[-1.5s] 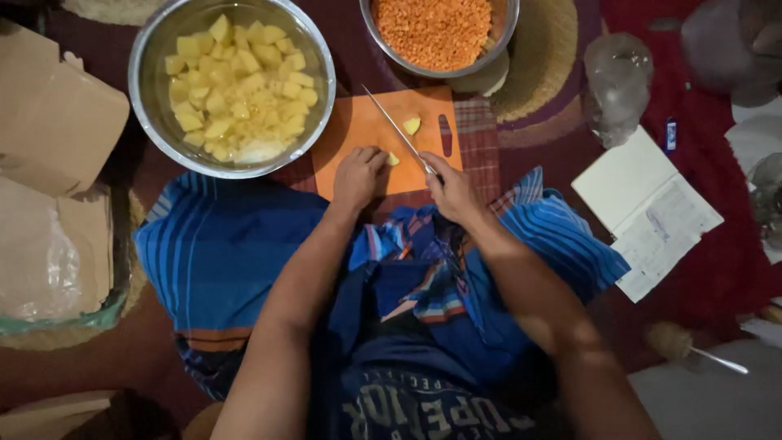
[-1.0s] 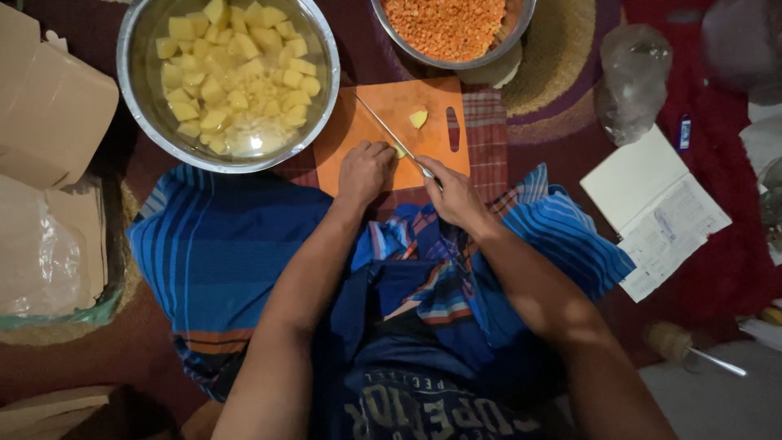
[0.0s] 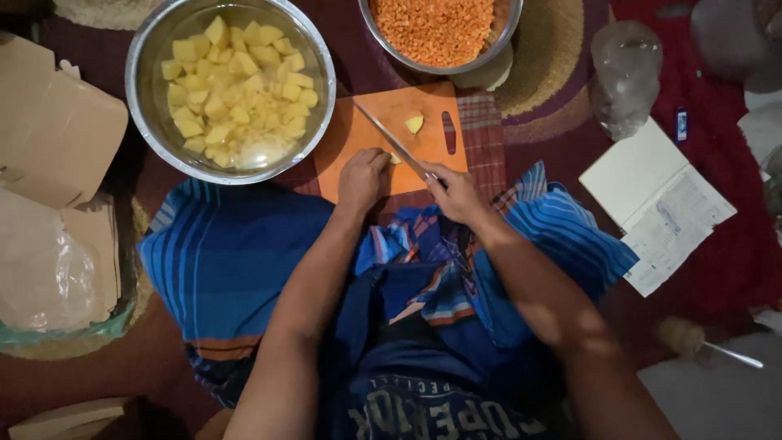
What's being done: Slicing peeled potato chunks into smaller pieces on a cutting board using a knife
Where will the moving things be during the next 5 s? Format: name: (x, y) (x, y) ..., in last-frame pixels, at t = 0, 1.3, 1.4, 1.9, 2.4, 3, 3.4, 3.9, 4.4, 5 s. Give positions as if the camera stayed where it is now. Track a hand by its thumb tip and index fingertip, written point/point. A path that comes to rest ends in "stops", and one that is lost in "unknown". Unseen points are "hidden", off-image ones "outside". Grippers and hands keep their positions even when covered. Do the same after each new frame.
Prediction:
left hand: (388, 164)/(392, 158) (387, 163)/(390, 162) (389, 163)/(392, 161) (393, 161)/(397, 143) (395, 162)/(396, 146) (397, 166)/(387, 151) stops

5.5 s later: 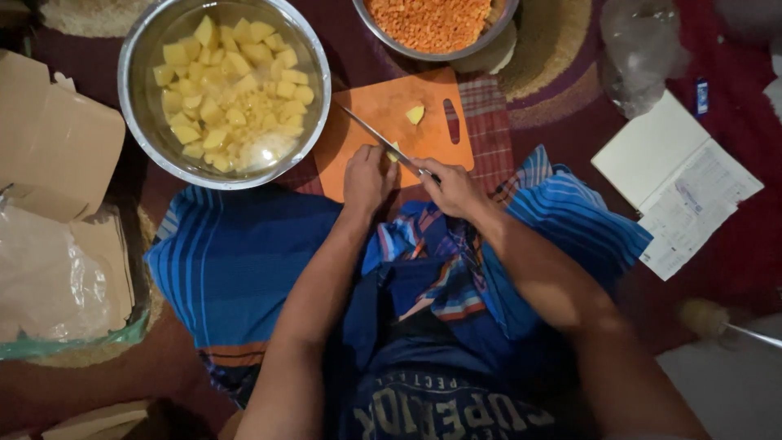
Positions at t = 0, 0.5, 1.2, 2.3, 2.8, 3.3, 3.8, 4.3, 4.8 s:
kitchen knife with black handle: (387, 144) (394, 135) (396, 141) (264, 103) (259, 130) (377, 143) (450, 142) (462, 138) (476, 120)
left hand: (395, 165)/(386, 148) (396, 165)/(387, 151) (402, 162)/(394, 140) (249, 109)/(241, 99) (282, 128)/(291, 116) (231, 85)/(228, 101) (262, 123)/(262, 118) (231, 114)/(228, 120) (417, 115)/(419, 110)
right hand: (425, 178)/(411, 164) (427, 169)/(417, 154) (428, 167)/(417, 155) (302, 137)/(288, 107) (286, 157)/(282, 126) (418, 183)/(406, 144) (471, 179)/(469, 156) (482, 186)/(479, 161) (496, 170)/(498, 143)

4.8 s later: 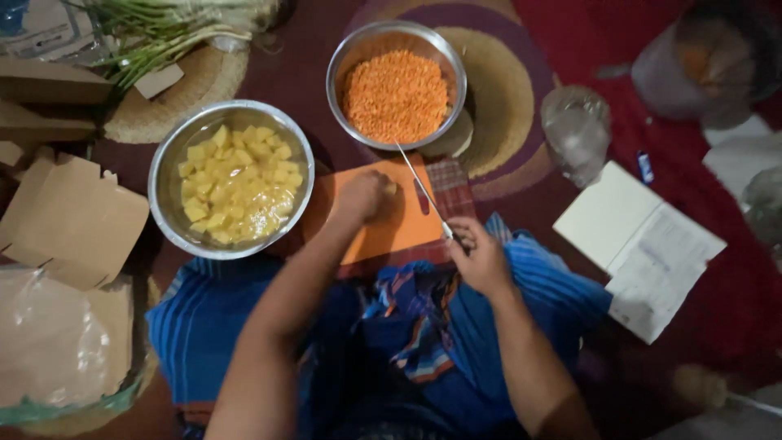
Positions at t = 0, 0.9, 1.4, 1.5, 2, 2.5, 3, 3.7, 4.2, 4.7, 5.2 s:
kitchen knife with black handle: (430, 200) (380, 210) (372, 216) (371, 215) (372, 211) (372, 213) (368, 216) (370, 211) (365, 220) (373, 203) (379, 209)
left hand: (391, 197)/(394, 193) (364, 217)/(365, 203) (368, 219)/(369, 213) (369, 219)/(371, 213) (367, 214)/(371, 209) (367, 217)/(368, 211) (364, 214)/(368, 213) (362, 217)/(363, 214) (362, 219)/(362, 214) (363, 214)/(363, 209) (366, 212)/(363, 205)
right hand: (451, 241)/(450, 218) (400, 244)/(395, 217) (392, 248)/(382, 223) (391, 247)/(381, 221) (393, 244)/(381, 221) (393, 244)/(382, 220) (391, 245)/(378, 221) (393, 244)/(383, 220) (384, 250)/(372, 227) (394, 239)/(385, 217) (395, 240)/(387, 217)

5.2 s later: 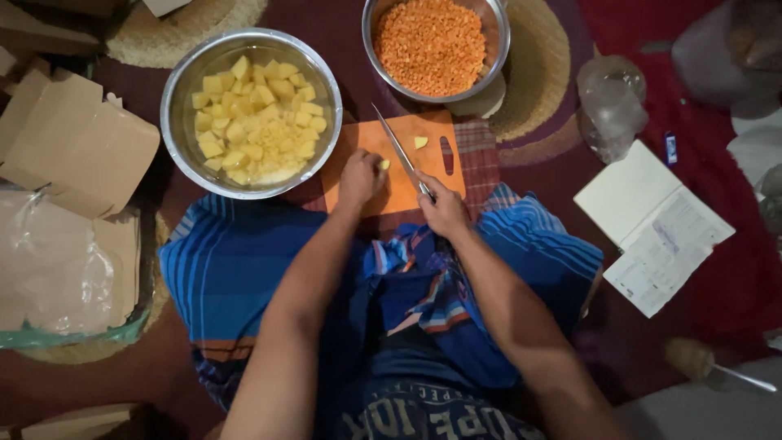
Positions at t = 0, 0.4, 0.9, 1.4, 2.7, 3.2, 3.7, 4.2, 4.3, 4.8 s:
kitchen knife with black handle: (406, 163) (398, 169) (389, 168) (392, 167) (390, 176) (386, 170) (404, 164) (396, 164) stops
left hand: (385, 168)/(381, 160) (390, 181)/(382, 167) (390, 178)/(383, 168) (390, 183)/(382, 168) (388, 183)/(382, 170) (388, 178)/(383, 172) (391, 179)/(388, 155) (397, 174)/(393, 159) (396, 174)/(391, 157) (400, 167)/(394, 146)
right hand: (419, 196)/(413, 171) (414, 202)/(406, 179) (408, 200)/(400, 178) (413, 202)/(406, 180) (410, 207)/(402, 186) (406, 200)/(396, 179) (420, 195)/(414, 174) (417, 195)/(410, 177) stops

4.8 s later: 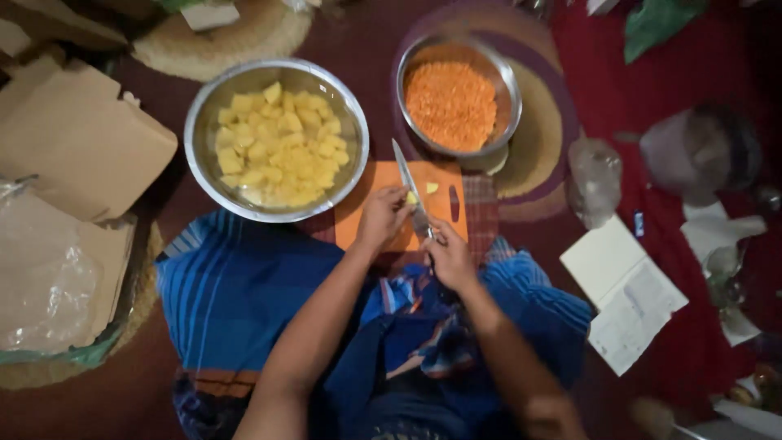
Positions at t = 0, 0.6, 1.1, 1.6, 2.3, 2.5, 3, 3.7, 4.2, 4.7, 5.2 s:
kitchen knife with black handle: (414, 205) (319, 197) (454, 212) (462, 219) (455, 216) (454, 216) (436, 209) (404, 217) stops
left hand: (414, 208)/(411, 188) (291, 155)/(280, 149) (274, 160)/(268, 154) (281, 185)/(285, 188) (297, 163)/(291, 156) (314, 163)/(313, 155) (320, 169)/(320, 166) (319, 167)/(317, 167) (319, 171)/(320, 169) stops
right hand: (427, 240)/(423, 221) (335, 234)/(325, 204) (475, 251)/(469, 222) (473, 254)/(476, 230) (466, 248)/(468, 225) (464, 248)/(467, 226) (449, 252)/(447, 227) (491, 259)/(504, 236) (609, 293)/(611, 286) (709, 431)/(682, 385) (511, 372)/(512, 351)

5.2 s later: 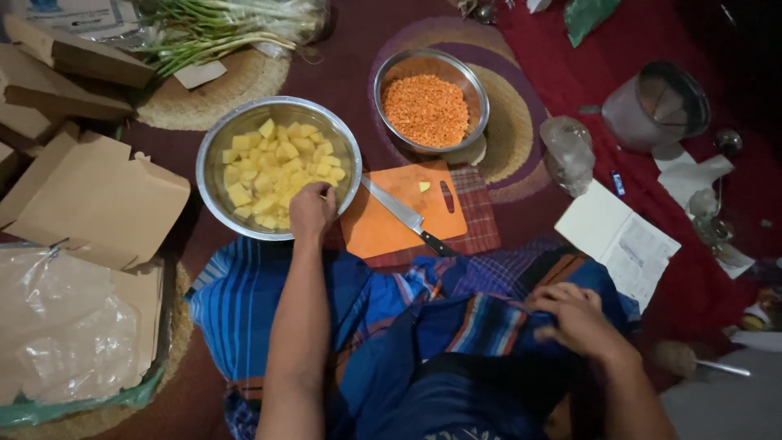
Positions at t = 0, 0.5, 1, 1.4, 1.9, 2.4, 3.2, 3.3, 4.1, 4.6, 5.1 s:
kitchen knife with black handle: (408, 218) (408, 218) (408, 218) (408, 214) (407, 219) (412, 211) (418, 195) (414, 200) (402, 198) (411, 197) (404, 205)
peeled potato piece: (424, 186) (424, 186) (424, 186) (424, 186) hidden hidden (398, 198) (395, 200) (392, 209) (393, 203) hidden
left hand: (331, 190)/(329, 187) (335, 187)/(334, 188) (331, 189)/(329, 188) (330, 194)/(333, 176) (424, 196)/(423, 188) (424, 183)/(426, 173) (396, 194)/(398, 188) (388, 199)/(388, 194) (390, 216)/(390, 207) (389, 210)/(391, 205) (383, 208)/(391, 207)
right hand: (538, 331)/(534, 312) (652, 355)/(635, 365) (547, 251)/(555, 236) (429, 246)/(429, 227) (429, 244)/(430, 227) (425, 232)/(431, 221) (434, 217)/(431, 206) (431, 221)/(427, 210) (426, 226)/(412, 202) (431, 222)/(420, 198) (427, 229)/(415, 208)

